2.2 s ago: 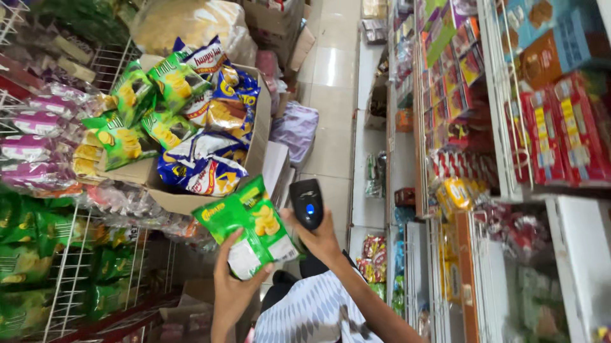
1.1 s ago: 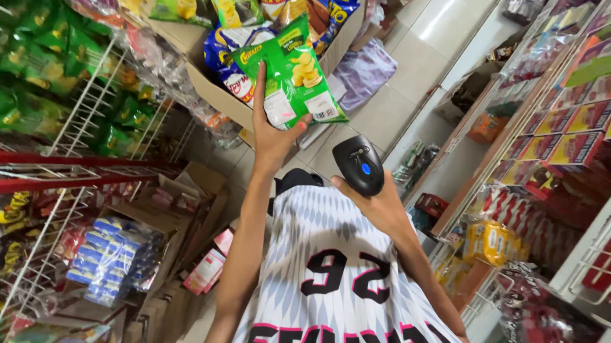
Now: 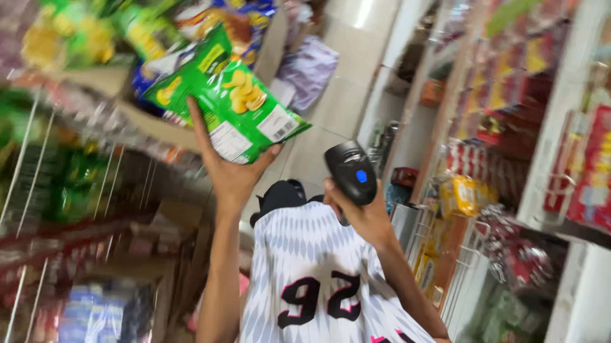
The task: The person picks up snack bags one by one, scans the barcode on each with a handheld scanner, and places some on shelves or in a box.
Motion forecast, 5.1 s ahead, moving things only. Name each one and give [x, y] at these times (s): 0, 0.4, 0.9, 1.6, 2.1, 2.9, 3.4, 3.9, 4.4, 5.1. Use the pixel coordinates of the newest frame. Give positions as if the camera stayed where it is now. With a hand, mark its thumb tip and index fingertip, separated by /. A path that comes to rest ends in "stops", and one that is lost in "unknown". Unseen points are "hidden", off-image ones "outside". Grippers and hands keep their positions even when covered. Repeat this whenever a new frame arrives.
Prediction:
black handheld barcode scanner: [351, 173] [255, 190] [132, 223] [127, 164] [71, 132] outside outside [31, 160] [135, 107] [272, 55]
green Chitato Lite chip bag: [227, 100] [121, 162] [54, 297] [82, 213] [41, 173] outside outside outside hidden hidden
left hand: [279, 147]/[189, 104] [186, 187]/[85, 167] outside/[82, 278] [27, 268]/[90, 229] [46, 203]/[30, 191] outside outside outside [15, 92]/[4, 83] [203, 12]/outside
right hand: [330, 183]/[331, 191] [240, 211]/[257, 215] [120, 249]/[124, 238] [114, 202]/[113, 176] [63, 166]/[71, 145] outside outside [30, 168]/[19, 158] [109, 119]/[120, 123] [250, 66]/[259, 71]

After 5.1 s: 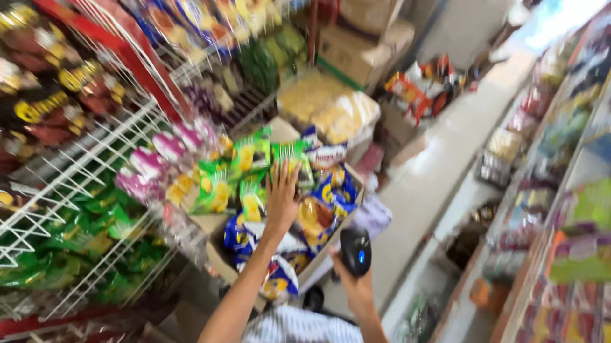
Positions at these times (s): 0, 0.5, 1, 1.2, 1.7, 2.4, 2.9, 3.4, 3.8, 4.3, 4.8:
black handheld barcode scanner: [356, 252] [380, 240] [419, 266] [456, 302] outside outside outside outside outside outside outside
green Chitato Lite chip bag: [291, 162] [304, 184] [359, 272] [399, 292] outside outside outside outside outside outside [170, 326]
left hand: [307, 195]/[298, 161] [293, 205]/[271, 187] [343, 266]/[332, 228] [382, 278]/[381, 244] outside outside outside outside outside outside outside/[158, 322]
right hand: [334, 255]/[339, 259] [358, 243]/[363, 239] [389, 270]/[397, 257] [424, 297]/[434, 288] outside outside outside outside outside outside outside

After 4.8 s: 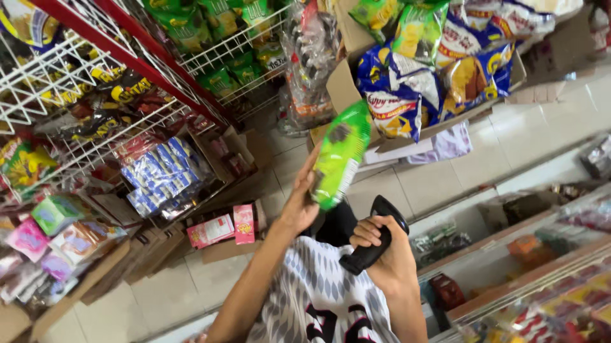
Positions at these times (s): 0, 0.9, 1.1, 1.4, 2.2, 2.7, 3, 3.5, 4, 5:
black handheld barcode scanner: [382, 229] [269, 94] [198, 89] [145, 75] [186, 59] [217, 72] [300, 97] [411, 145] [417, 100] [539, 250]
green Chitato Lite chip bag: [341, 155] [215, 85] [175, 69] [137, 49] [152, 69] [162, 63] hidden hidden hidden hidden
green Chitato Lite chip bag: [378, 13] [378, 13] [378, 13] [378, 13] [378, 13] [378, 13] [378, 13] [321, 15] [322, 26] [494, 201]
left hand: [310, 174]/[319, 151] [198, 114]/[183, 78] [201, 112]/[186, 96] [184, 98]/[175, 89] [188, 103]/[158, 79] [207, 108]/[186, 84] [277, 98]/[280, 84] [330, 32]/[302, 3] [328, 53]/[292, 31] [467, 204]/[502, 183]
right hand: [375, 214]/[380, 227] [247, 108]/[261, 97] [212, 94]/[198, 71] [163, 71]/[144, 57] [174, 67]/[184, 76] [202, 80]/[205, 74] [282, 100]/[286, 95] [391, 136]/[391, 139] [395, 110]/[398, 115] [506, 222]/[548, 218]

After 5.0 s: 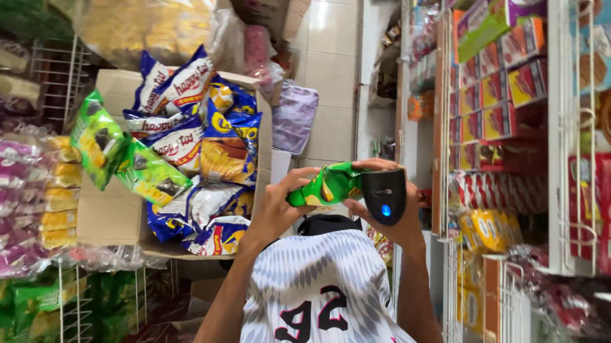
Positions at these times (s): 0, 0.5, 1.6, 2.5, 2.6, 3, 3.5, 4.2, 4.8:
black handheld barcode scanner: [384, 195] [388, 201] [453, 205] [459, 208] [459, 207] [452, 207] [444, 217] [429, 260] [416, 286]
green Chitato Lite chip bag: [327, 186] [324, 202] [377, 200] [379, 202] [379, 202] [373, 203] [368, 212] [355, 250] [343, 267]
left hand: [319, 208]/[314, 168] [326, 229]/[321, 183] [370, 232]/[370, 198] [372, 242]/[372, 198] [373, 242]/[372, 200] [366, 236]/[366, 202] [362, 255]/[366, 210] [342, 300]/[355, 250] [326, 291]/[331, 255]
right hand: [345, 200]/[360, 167] [352, 204]/[362, 191] [416, 187]/[428, 195] [420, 187]/[434, 196] [420, 187]/[432, 196] [415, 188]/[429, 197] [410, 198]/[422, 205] [398, 244]/[405, 245] [383, 275]/[397, 270]

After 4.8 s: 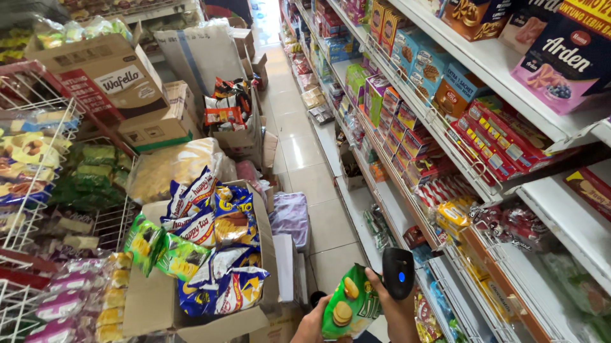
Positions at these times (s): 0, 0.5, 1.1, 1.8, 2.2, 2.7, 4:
black handheld barcode scanner: [398, 272] [420, 284] [411, 289] outside [387, 340] [399, 335] [301, 321]
green Chitato Lite chip bag: [351, 303] [371, 334] [306, 275] [315, 264] [308, 295] [328, 315] outside
left hand: [346, 332]/[336, 294] [326, 341]/[334, 303] [313, 306]/[303, 290] [336, 291]/[326, 277] [335, 324]/[320, 306] outside/[346, 331] outside
right hand: [369, 274]/[381, 269] [388, 297]/[393, 290] [387, 300]/[389, 297] outside outside outside [274, 342]/[275, 316]

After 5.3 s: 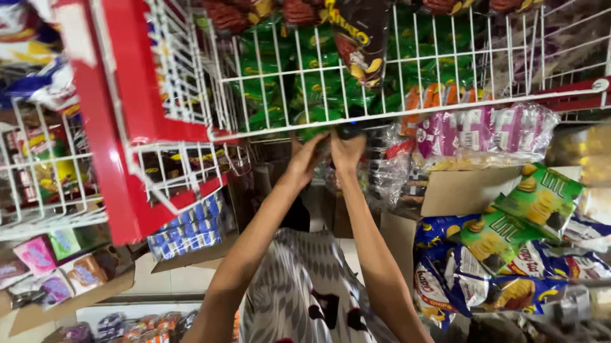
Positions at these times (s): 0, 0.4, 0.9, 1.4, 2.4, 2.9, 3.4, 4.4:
black handheld barcode scanner: [350, 124] [335, 100] [344, 105] [383, 220] [483, 331] outside outside outside
green Chitato Lite chip bag: [320, 119] [302, 103] [302, 106] hidden hidden hidden hidden hidden
green Chitato Lite chip bag: [542, 198] [542, 198] [542, 198] [542, 198] [499, 165] [437, 262] [393, 341] [378, 298]
left hand: [317, 137]/[296, 131] [291, 121]/[296, 117] [301, 118]/[300, 118] [353, 182]/[347, 173] [498, 205]/[515, 185] [434, 288]/[432, 250] outside/[432, 333] outside
right hand: [334, 127]/[341, 128] [332, 122]/[337, 100] [339, 116]/[347, 101] [369, 214]/[379, 210] [465, 320]/[466, 318] [512, 337]/[526, 328] outside outside

